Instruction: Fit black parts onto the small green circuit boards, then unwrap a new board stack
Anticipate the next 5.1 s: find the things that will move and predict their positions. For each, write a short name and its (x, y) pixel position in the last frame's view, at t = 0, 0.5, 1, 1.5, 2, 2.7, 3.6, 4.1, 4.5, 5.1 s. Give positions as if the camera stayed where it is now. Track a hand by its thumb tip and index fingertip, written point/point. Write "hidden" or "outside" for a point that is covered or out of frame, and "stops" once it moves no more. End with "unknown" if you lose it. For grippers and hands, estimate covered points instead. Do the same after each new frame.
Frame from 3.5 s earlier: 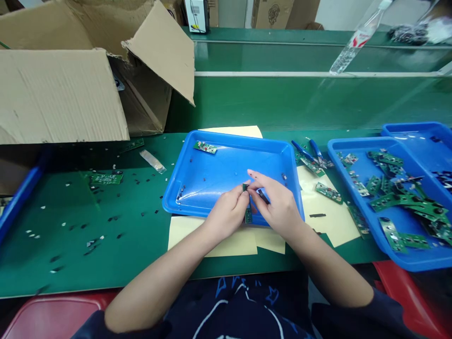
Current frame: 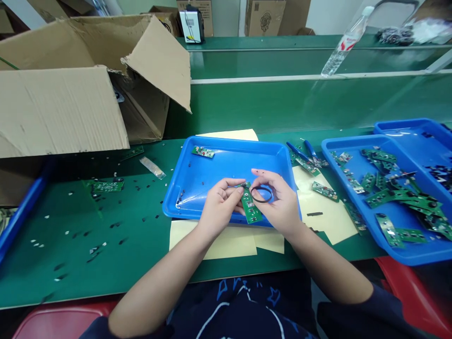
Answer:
small green circuit board: (250, 204) (251, 206) (250, 201) (237, 198) (241, 209) (245, 195) (242, 188) (245, 187) (245, 187) (245, 201)
curled black adhesive strip: (261, 193) (260, 190) (264, 186) (259, 192) (262, 193) (270, 192) hidden hidden hidden (267, 182)
left hand: (248, 189)/(245, 184) (247, 189)/(245, 187) (252, 193)/(248, 183) (244, 184)/(240, 192) (251, 199)/(244, 205) (242, 199)/(257, 187) (246, 197)/(249, 181) (249, 195)/(247, 182) (251, 193)/(251, 182) (252, 196)/(256, 192)
right hand: (255, 190)/(251, 177) (255, 188)/(251, 172) (259, 184)/(255, 171) (257, 186)/(254, 181) (258, 190)/(253, 183) (354, 154)/(316, 139) (251, 190)/(242, 178) (250, 190)/(245, 174) (251, 186)/(252, 171) (263, 184)/(259, 171)

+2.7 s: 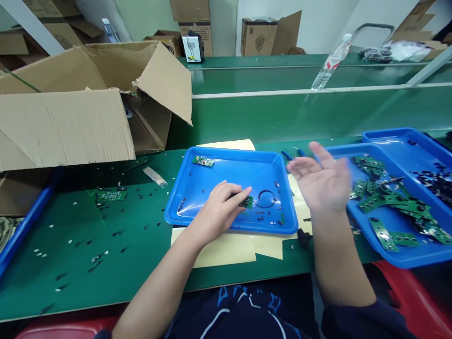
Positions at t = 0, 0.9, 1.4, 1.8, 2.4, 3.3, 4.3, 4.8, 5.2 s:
small green circuit board: (244, 202) (240, 195) (243, 194) (243, 194) (243, 207) (248, 203) (244, 198) (247, 199) (232, 196)
curled black adhesive strip: (266, 199) hidden hidden hidden (263, 189) hidden (258, 207) (261, 209) (254, 207)
left hand: (240, 206)/(254, 194) (244, 203)/(246, 188) (247, 201)/(245, 190) (248, 200)/(249, 190) (249, 202)/(253, 199) (243, 208)/(256, 201) (241, 204)/(251, 190) (247, 208)/(254, 194) (237, 191)/(242, 189)
right hand: (337, 162)/(305, 150) (248, 196)/(240, 186) (248, 196)/(243, 182) (249, 193)/(249, 179) (260, 191)/(255, 179) (262, 190)/(255, 175) (251, 198)/(242, 187) (252, 203)/(241, 182) (253, 199)/(246, 176)

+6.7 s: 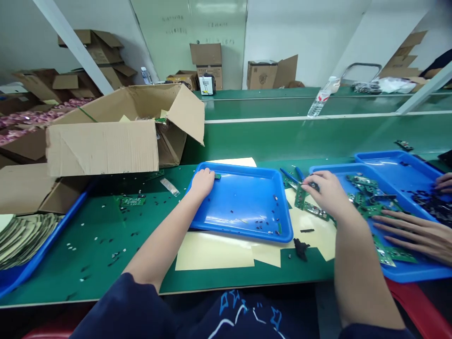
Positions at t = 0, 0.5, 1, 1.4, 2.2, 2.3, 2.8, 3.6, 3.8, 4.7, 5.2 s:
small green circuit board: (214, 176) (228, 185) (227, 197) (219, 196) (223, 199) (224, 199) (223, 198) (234, 215) (235, 215) (233, 208) (233, 196)
curled black adhesive strip: (259, 196) (260, 191) (262, 186) (243, 199) (246, 202) (246, 202) (253, 205) (245, 210) (246, 210) (244, 202) (245, 191)
left hand: (213, 177)/(218, 175) (234, 188)/(232, 187) (236, 199)/(234, 197) (237, 197)/(234, 201) (244, 206)/(243, 204) (244, 207)/(244, 203) (232, 197)/(238, 199) (242, 212)/(253, 215) (244, 211)/(251, 220) (240, 200)/(247, 211) (236, 200)/(244, 196)
right hand: (304, 185)/(303, 187) (340, 185)/(347, 184) (260, 202)/(256, 184) (240, 223)/(237, 192) (246, 205)/(246, 206) (246, 204)/(247, 207) (253, 206)/(256, 211) (247, 215)/(251, 221) (247, 215)/(252, 221) (252, 203)/(250, 205) (259, 197)/(259, 185)

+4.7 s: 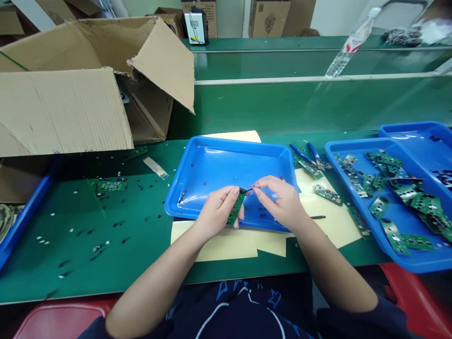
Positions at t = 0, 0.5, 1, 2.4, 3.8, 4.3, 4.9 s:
small green circuit board: (236, 207) (235, 188) (241, 194) (244, 191) (246, 209) (240, 193) (237, 188)
curled black adhesive strip: (246, 190) (248, 176) (255, 181) hidden (258, 194) (255, 190) (251, 193)
left hand: (242, 189)/(250, 200) (237, 189)/(247, 182) (248, 201)/(252, 185) (248, 202)/(251, 181) (253, 206)/(257, 202) (247, 201)/(248, 187) (243, 197)/(241, 182)
right hand: (257, 191)/(254, 193) (268, 185)/(268, 170) (257, 192)/(257, 197) (250, 199)/(249, 186) (267, 190)/(259, 192) (262, 191)/(260, 186) (256, 198)/(251, 187)

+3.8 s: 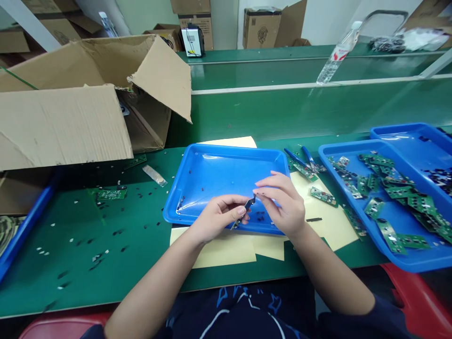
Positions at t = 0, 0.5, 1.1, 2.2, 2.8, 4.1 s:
small green circuit board: (242, 214) (236, 198) (233, 193) (243, 197) (243, 198) hidden
left hand: (249, 211)/(253, 207) (243, 206)/(244, 192) (239, 202)/(237, 188) (239, 203)/(251, 183) (243, 207)/(251, 188) (242, 202)/(245, 192)
right hand: (261, 194)/(254, 197) (257, 196)/(255, 191) (252, 203)/(246, 193) (245, 197)/(250, 205) (245, 200)/(253, 209) (372, 198)/(371, 194)

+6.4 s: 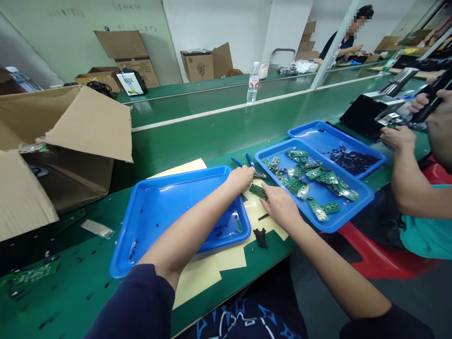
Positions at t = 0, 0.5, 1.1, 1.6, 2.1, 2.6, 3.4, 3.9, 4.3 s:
small green circuit board: (258, 191) (263, 189) (215, 219) stops
small green circuit board: hidden (246, 176) (178, 224) (168, 240) stops
small green circuit board: (260, 175) (260, 175) (259, 177) (259, 179) (255, 180) (226, 204) (213, 225) stops
straight black adhesive strip: hidden hidden hidden hidden hidden hidden (144, 301) (145, 309) (162, 286)
yellow backing sheet: (196, 280) (196, 280) (196, 280) (196, 280) (196, 280) (196, 280) (189, 305) (185, 314) (189, 305)
left hand: (248, 179)/(249, 175) (240, 176)/(241, 179) (179, 220)/(186, 201) (249, 178)/(244, 174) (249, 174)/(245, 171) (175, 234)/(184, 214) (143, 314)/(143, 314) (146, 313)/(151, 317) (146, 307)/(141, 335)
right hand: (267, 198)/(262, 187) (268, 194)/(259, 186) (252, 186)/(245, 178) (264, 186)/(255, 176) (253, 189)/(250, 179) (225, 210)/(225, 198) (155, 312)/(146, 307) (149, 305)/(151, 313) (180, 268)/(178, 275)

